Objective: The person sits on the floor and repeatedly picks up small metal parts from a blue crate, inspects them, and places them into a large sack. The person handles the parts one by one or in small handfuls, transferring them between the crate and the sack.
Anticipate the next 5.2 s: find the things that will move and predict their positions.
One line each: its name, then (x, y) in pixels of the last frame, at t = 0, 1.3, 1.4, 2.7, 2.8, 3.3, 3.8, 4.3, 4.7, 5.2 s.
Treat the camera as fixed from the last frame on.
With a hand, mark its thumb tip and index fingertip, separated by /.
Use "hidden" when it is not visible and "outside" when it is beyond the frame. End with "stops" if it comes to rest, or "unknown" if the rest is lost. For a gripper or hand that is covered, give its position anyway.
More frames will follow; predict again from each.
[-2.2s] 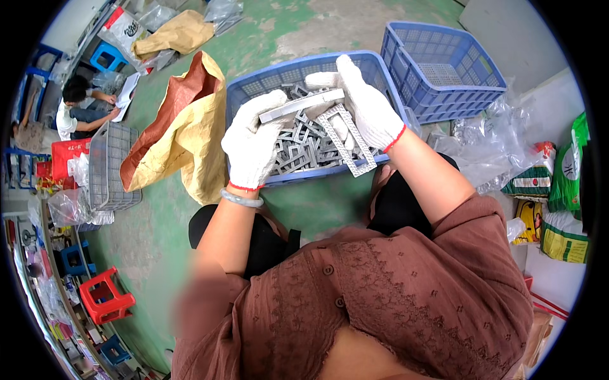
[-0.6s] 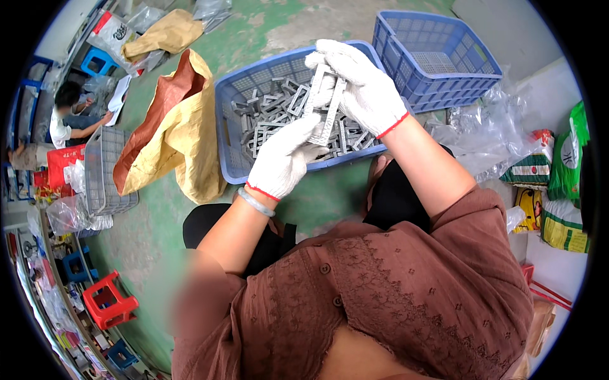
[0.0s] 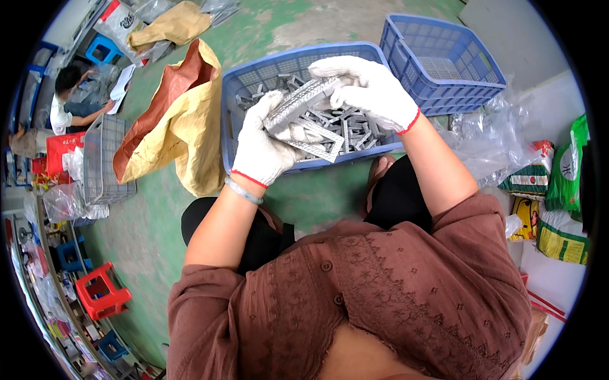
yellow woven sack with red lining: (178, 119) (178, 119) (178, 119) (178, 119) (178, 119) (185, 121) (193, 121) (192, 120) (189, 115) (189, 115)
rectangular metal frame: (317, 140) (288, 138) (290, 137) (268, 115) (222, 91) hidden hidden hidden hidden hidden
rectangular metal frame: (303, 104) (510, 150) (510, 155) hidden hidden hidden hidden hidden hidden hidden
left hand: (270, 96)/(299, 93) (270, 97)/(281, 99) (270, 99)/(281, 100) (257, 108)/(267, 102) (208, 94)/(217, 85) (159, 111)/(156, 110) (112, 165)/(105, 157) (99, 115)/(98, 113) (193, 125)/(183, 100) (247, 146)/(241, 128)
right hand: (337, 95)/(315, 70) (513, 141)/(518, 142) (513, 147)/(517, 148) (484, 132)/(488, 126) (470, 120)/(475, 111) (358, 93)/(360, 81) (358, 130)/(355, 115) (310, 162)/(295, 136) (307, 162)/(293, 140) (301, 164)/(289, 146)

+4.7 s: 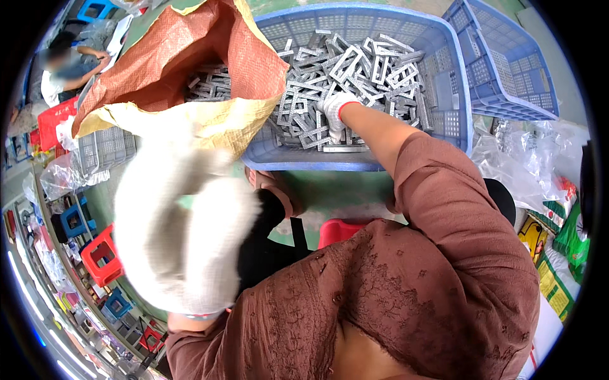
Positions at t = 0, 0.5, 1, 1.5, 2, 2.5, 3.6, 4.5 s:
small bunch of metal frames: hidden (319, 120) (317, 124) (351, 99) (414, 143) (406, 118) (392, 116) (388, 122)
left hand: (190, 181)/(162, 120) (283, 168)/(274, 135) (304, 162)/(292, 133) (326, 141)/(293, 111) (363, 149)/(373, 121) (347, 135)/(355, 93) (361, 136)/(365, 107) (345, 121)/(351, 83)
right hand: (339, 142)/(324, 109) (333, 145)/(319, 117) (335, 144)/(313, 122) (371, 115)/(352, 74) (457, 113)/(447, 109) (438, 99)/(427, 91) (438, 99)/(426, 94) (433, 131)/(427, 115)

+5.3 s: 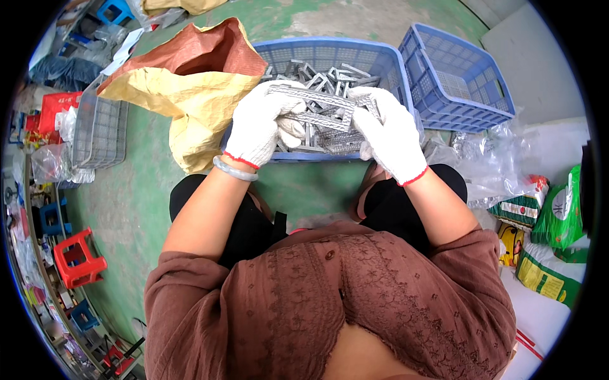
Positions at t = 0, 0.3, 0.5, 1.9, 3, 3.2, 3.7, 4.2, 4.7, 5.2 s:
small bunch of metal frames: (319, 110) (321, 112) (321, 112) (346, 104) (327, 111) (326, 109) (326, 105) (323, 101) (322, 109) (324, 108)
left hand: (289, 101)/(301, 90) (288, 95)/(296, 89) (288, 96)/(297, 91) (276, 114)/(294, 74) (290, 94)/(315, 98) (289, 94)/(312, 96) (287, 79)/(303, 80) (280, 82)/(293, 70) (282, 75)/(297, 73) (284, 78)/(295, 69)
right hand: (356, 113)/(354, 100) (356, 113)/(351, 93) (355, 114)/(351, 94) (376, 82)/(373, 71) (367, 76)/(343, 85) (363, 78)/(345, 90) (363, 75)/(343, 94) (359, 89)/(344, 98) (334, 133)/(343, 130) (340, 118)/(338, 116)

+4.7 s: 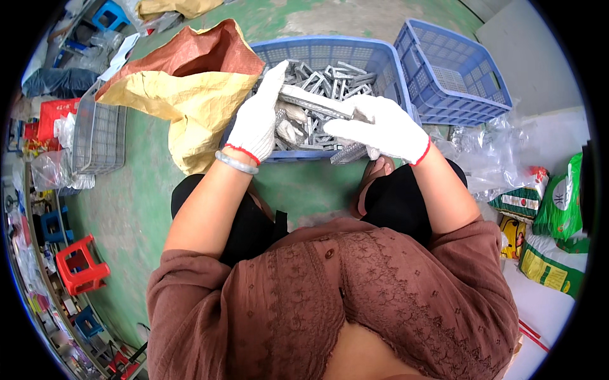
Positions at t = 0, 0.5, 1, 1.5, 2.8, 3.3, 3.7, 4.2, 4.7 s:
small bunch of metal frames: (319, 106) (320, 105) (321, 105) (323, 103) (313, 117) (314, 117) (315, 117) (310, 116) (312, 112)
left hand: (278, 74)/(293, 72) (280, 77)/(291, 68) (282, 76)/(298, 75) (280, 83)/(301, 79) (291, 72)/(308, 68) (294, 74)/(307, 66) (290, 75)/(306, 65) (253, 54)/(313, 76) (293, 86)/(300, 66)
right hand: (332, 129)/(340, 126) (336, 114)/(334, 112) (342, 103)/(333, 101) (344, 105)/(340, 98) (317, 156)/(337, 139) (312, 159)/(332, 141) (311, 158)/(333, 144) (312, 156)/(326, 138) (327, 139)/(327, 95)

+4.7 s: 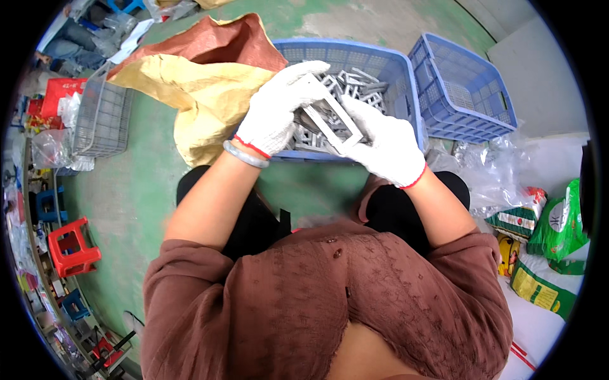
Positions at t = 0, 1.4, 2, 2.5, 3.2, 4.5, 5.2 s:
small bunch of metal frames: (329, 115) (375, 105) (366, 112) (363, 123) (320, 71) hidden hidden
left hand: (314, 87)/(322, 68) (343, 92)/(349, 106) (350, 117)/(337, 77) (335, 122)/(345, 96) (289, 69)/(295, 54) (242, 95)/(260, 78) (248, 98)/(263, 81)
right hand: (341, 143)/(345, 100) (422, 64)/(396, 54) (432, 61)/(401, 54) (421, 58)/(394, 56) (401, 53)/(383, 62) (320, 156)/(314, 142) (322, 146)/(313, 146)

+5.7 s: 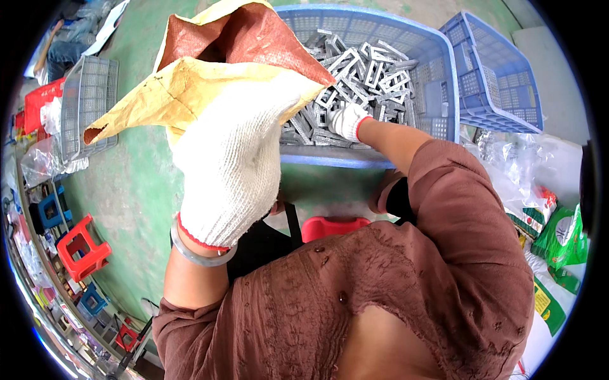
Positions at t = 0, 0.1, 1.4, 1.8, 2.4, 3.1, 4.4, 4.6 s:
large bunch of metal frames: hidden hidden (375, 107) (435, 70) (442, 101) (425, 121) (423, 112) (421, 116)
left hand: (263, 123)/(285, 96) (265, 122)/(287, 96) (293, 121)/(308, 95) (370, 95)/(333, 49) (397, 132)/(387, 83) (381, 157)/(379, 97) (349, 114)/(377, 122) (347, 110)/(376, 128)
right hand: (343, 124)/(340, 125) (344, 122)/(336, 122) (371, 97)/(375, 96) (469, 87)/(451, 72) (476, 106)/(455, 100) (452, 109)/(422, 85) (448, 98)/(439, 76) (448, 104)/(438, 80)

